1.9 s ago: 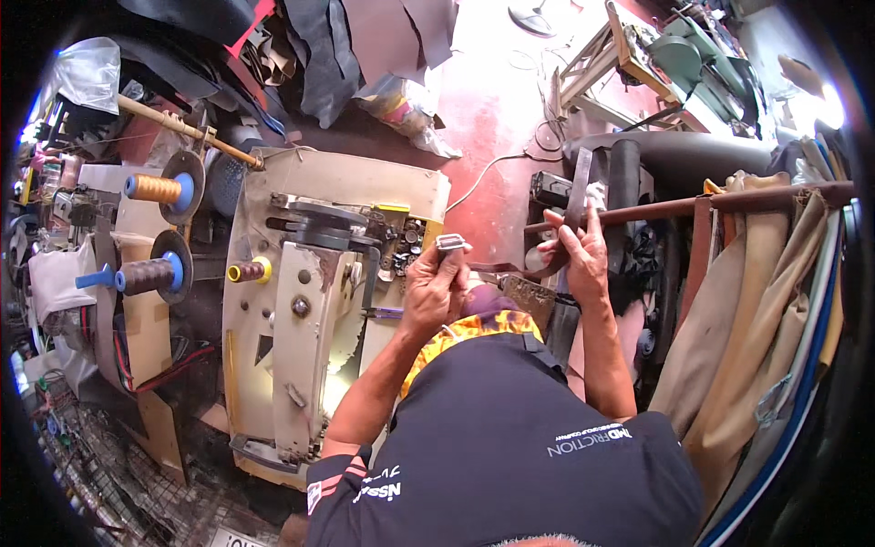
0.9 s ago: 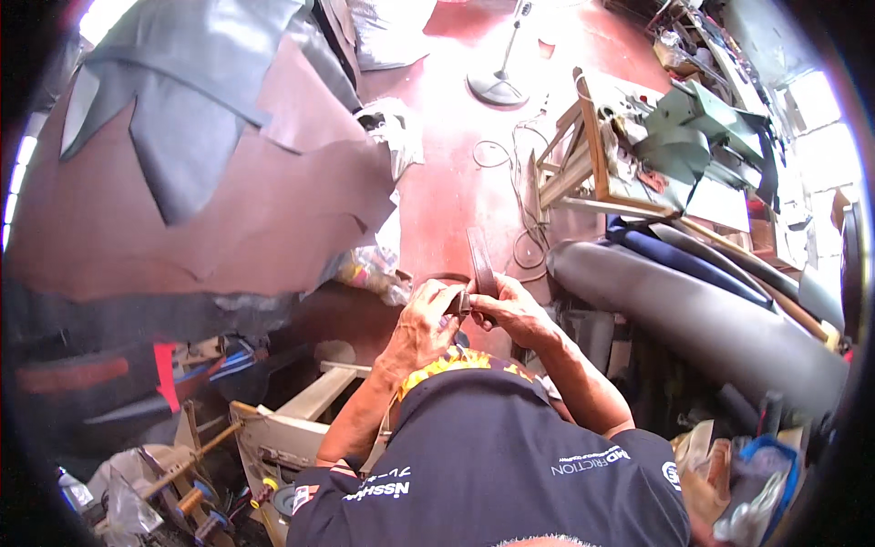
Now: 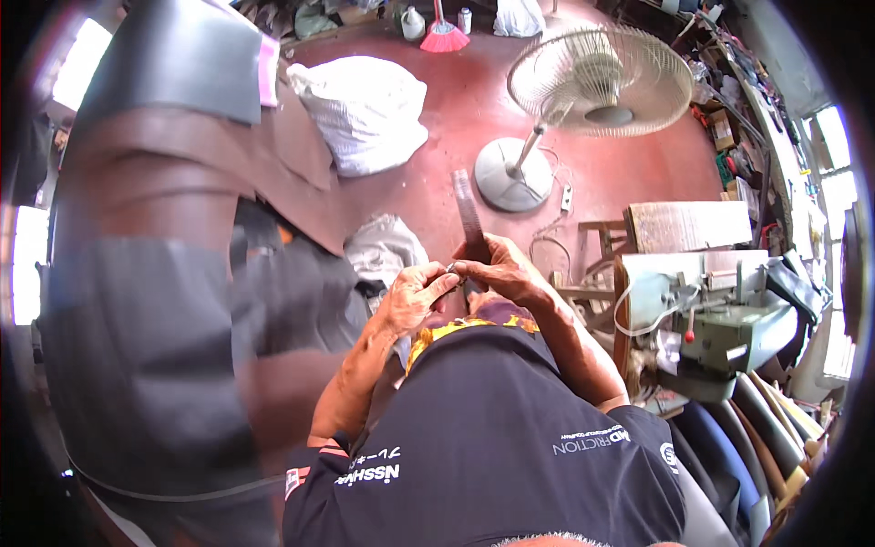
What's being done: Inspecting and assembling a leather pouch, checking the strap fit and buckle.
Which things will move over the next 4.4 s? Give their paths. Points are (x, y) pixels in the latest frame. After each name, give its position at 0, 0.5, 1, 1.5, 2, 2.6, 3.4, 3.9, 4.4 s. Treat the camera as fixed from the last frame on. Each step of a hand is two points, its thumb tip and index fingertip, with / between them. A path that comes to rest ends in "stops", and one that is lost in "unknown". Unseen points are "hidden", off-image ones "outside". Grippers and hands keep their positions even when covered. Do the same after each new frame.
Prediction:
long brown leather strap with buckle: (472, 239) (439, 67) outside outside outside (666, 8) (750, 56) (773, 102) (787, 133)
left hand: (454, 276)/(452, 290) (369, 56)/(384, 58) outside outside outside outside (727, 18)/(726, 18) (758, 88)/(753, 87) (752, 106)/(753, 104)
right hand: (457, 264)/(457, 258) outside outside (665, 63)/(669, 72) (704, 101)/(703, 104) (778, 228)/(775, 225) (815, 162)/(814, 165) (814, 149)/(814, 151) (817, 153)/(816, 154)

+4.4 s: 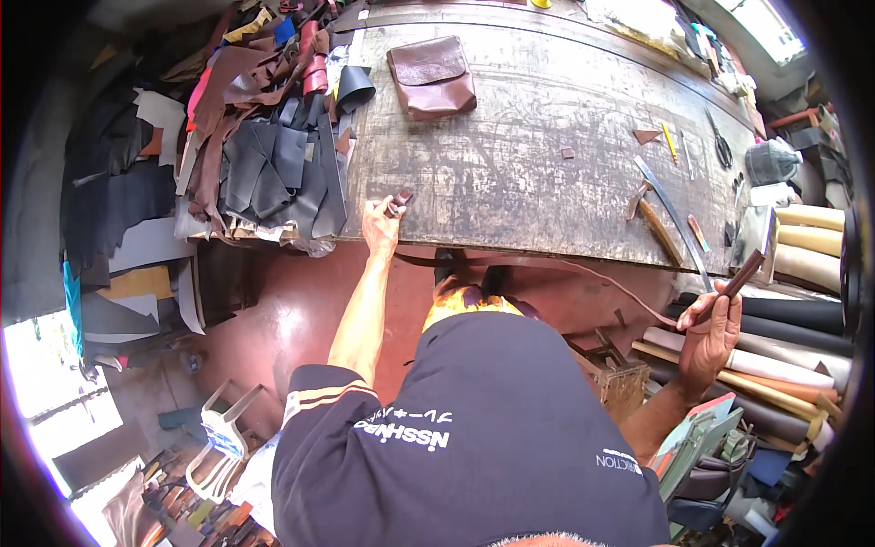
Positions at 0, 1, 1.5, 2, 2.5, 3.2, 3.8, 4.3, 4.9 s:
long brown leather strap with buckle: (561, 263) (553, 253) (554, 231) (526, 228) (519, 158) (549, 321) (548, 420) (554, 411) (517, 247)
small leather tab with metal ring: (403, 198) (525, 140) (585, 151) (526, 160) stops
left hand: (403, 211)/(391, 198) (505, 146)/(502, 147) (567, 163)/(563, 162) (481, 189)/(486, 197) (460, 201)/(464, 211) (482, 142)/(505, 168) (514, 194)/(546, 219) (513, 220)/(534, 234) (515, 209)/(544, 218)
right hand: (725, 302)/(719, 281) (631, 239)/(628, 225) (578, 173)/(572, 171) (527, 173)/(524, 175) (516, 175)/(525, 179) (660, 485)/(661, 473) outside (649, 513)/(665, 498) (571, 317)/(565, 307)

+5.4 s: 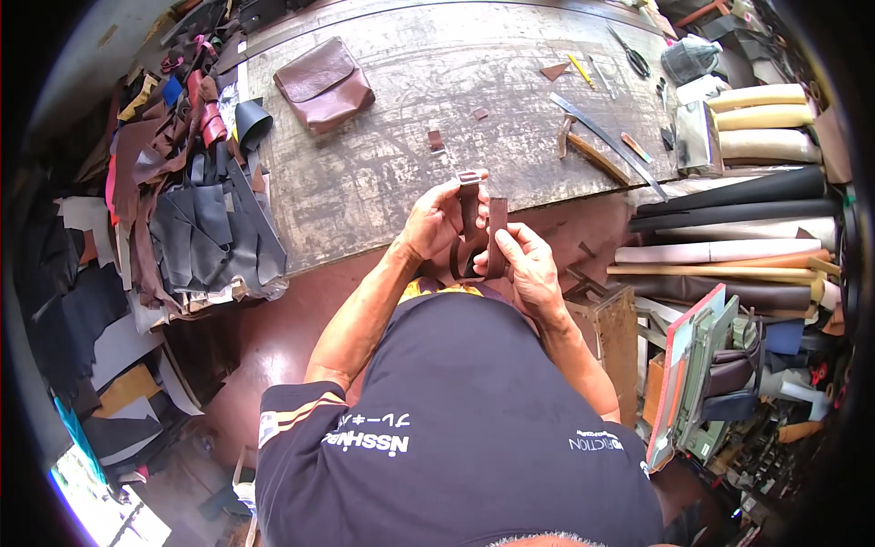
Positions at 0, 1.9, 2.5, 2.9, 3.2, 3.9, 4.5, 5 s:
long brown leather strap with buckle: (469, 253) (419, 200) (434, 195) (432, 195) (455, 190) (370, 202) (354, 160) (336, 195)
small leather tab with metal ring: (436, 139) (436, 139) (436, 139) (444, 143) (455, 151) (457, 164) (507, 187) (489, 192)
left hand: (455, 182)/(485, 177) (390, 191)/(393, 180) (385, 176)/(389, 175) (403, 165)/(413, 161) (438, 168)/(448, 163) (455, 175)/(450, 149) (172, 152)/(187, 138) (157, 189)/(167, 172)
right hand: (503, 233)/(490, 230) (452, 170)/(449, 164) (437, 132)/(438, 118) (446, 134)/(446, 129) (467, 133)/(461, 130) (458, 161)/(461, 161) (510, 180)/(513, 181) (490, 185)/(493, 185)

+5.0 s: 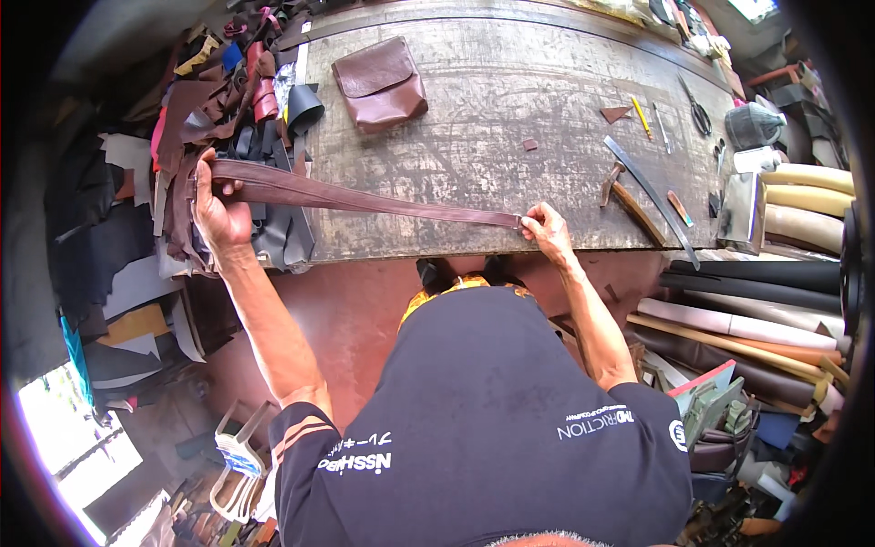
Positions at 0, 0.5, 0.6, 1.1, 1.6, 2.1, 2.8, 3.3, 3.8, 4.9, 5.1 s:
long brown leather strap with buckle: (369, 202) (355, 201) (354, 201) (366, 185) (386, 183) (401, 203) (428, 239) (433, 233) (484, 184) (580, 113) (702, 91)
left hand: (196, 166)/(208, 151) (223, 156)/(238, 144) (251, 148)/(269, 138) (308, 150)/(337, 115) (340, 156)/(381, 122) (352, 157)/(403, 125) (440, 187)/(449, 163) (453, 124)/(478, 119) (479, 159)/(495, 121) (554, 145)/(557, 126) (616, 149)/(623, 124)
right hand: (526, 217)/(529, 217) (515, 203)/(523, 192) (460, 183)/(463, 165) (366, 178)/(357, 182) (391, 185)/(386, 182) (403, 192)/(401, 182) (428, 181)/(421, 166) (453, 90)/(460, 85) (569, 98)/(590, 82) (701, 88)/(709, 68) unknown

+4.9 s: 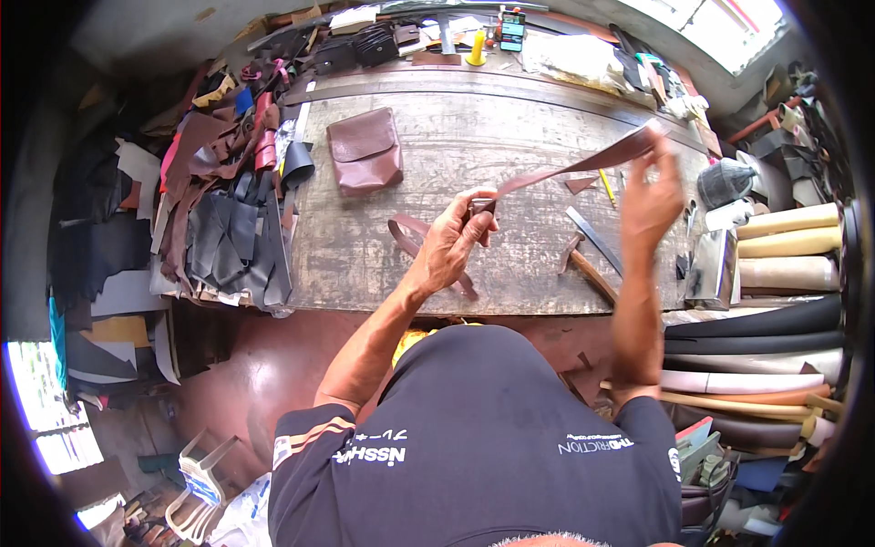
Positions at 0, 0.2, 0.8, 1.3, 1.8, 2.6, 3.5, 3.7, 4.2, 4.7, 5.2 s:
long brown leather strap with buckle: (513, 186) (626, 159) (647, 247) (597, 273) (602, 274) (579, 330) (568, 268) (521, 270) (440, 276) (419, 269) (413, 268)
small leather tab with metal ring: (472, 294) hidden hidden hidden hidden hidden (717, 264) (687, 285) (611, 302) (606, 295) (606, 295)
left hand: (488, 215)/(496, 198) (533, 216)/(548, 194) (561, 240)/(574, 213) (567, 224)/(569, 199) (569, 225)/(566, 201) (554, 257)/(563, 246) (476, 297)/(480, 281) (386, 278)/(382, 261) (320, 275)/(319, 248) (405, 286)/(407, 262) (402, 287)/(408, 264)
right hand: (633, 151)/(642, 130) (776, 62)/(773, 47) unknown

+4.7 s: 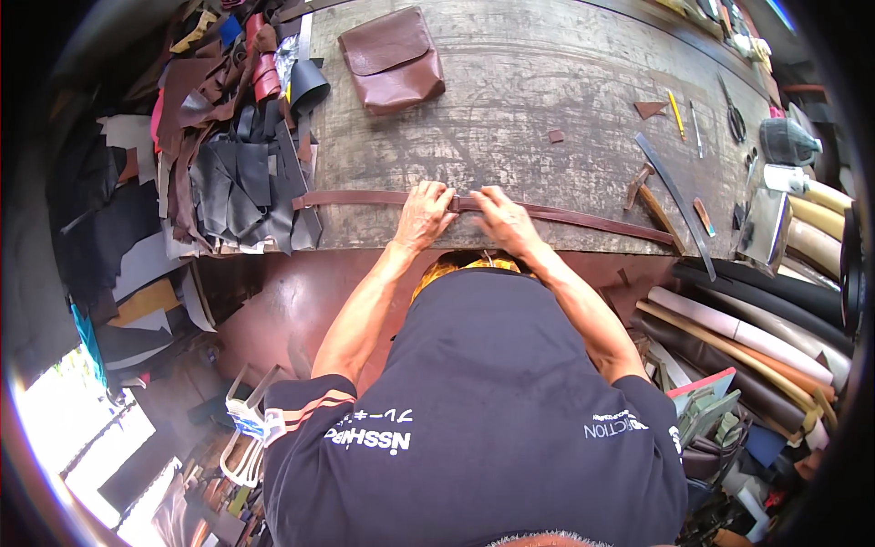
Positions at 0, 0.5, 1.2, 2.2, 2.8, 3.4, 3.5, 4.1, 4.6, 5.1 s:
long brown leather strap with buckle: (472, 204) (464, 202) (532, 213) (517, 209) (643, 239) (643, 239) (643, 239) (643, 239) (622, 236) (610, 233)
small leather tab with metal ring: (674, 241) (674, 241) (674, 241) (674, 241) hidden hidden hidden hidden (633, 242) (632, 243)
small round metal tin cap: hidden hidden hidden hidden (734, 258) (772, 254) (775, 243) stops
left hand: (452, 217)/(453, 191) (448, 218)/(455, 193) (461, 218)/(470, 198) (412, 202)/(418, 174) (740, 262)/(760, 256) (754, 264)/(766, 254) (754, 257)/(769, 250) (643, 237)/(651, 230) (621, 242)/(629, 232) (619, 244)/(626, 234)
right hand: (481, 218)/(480, 194) (466, 213)/(466, 198) (472, 205)/(474, 201) (684, 259)/(688, 259) (736, 255)/(738, 256) (776, 261)/(788, 257) (774, 253)/(786, 247) (720, 260)/(725, 260) (723, 258)/(728, 259) (724, 271)/(730, 270)

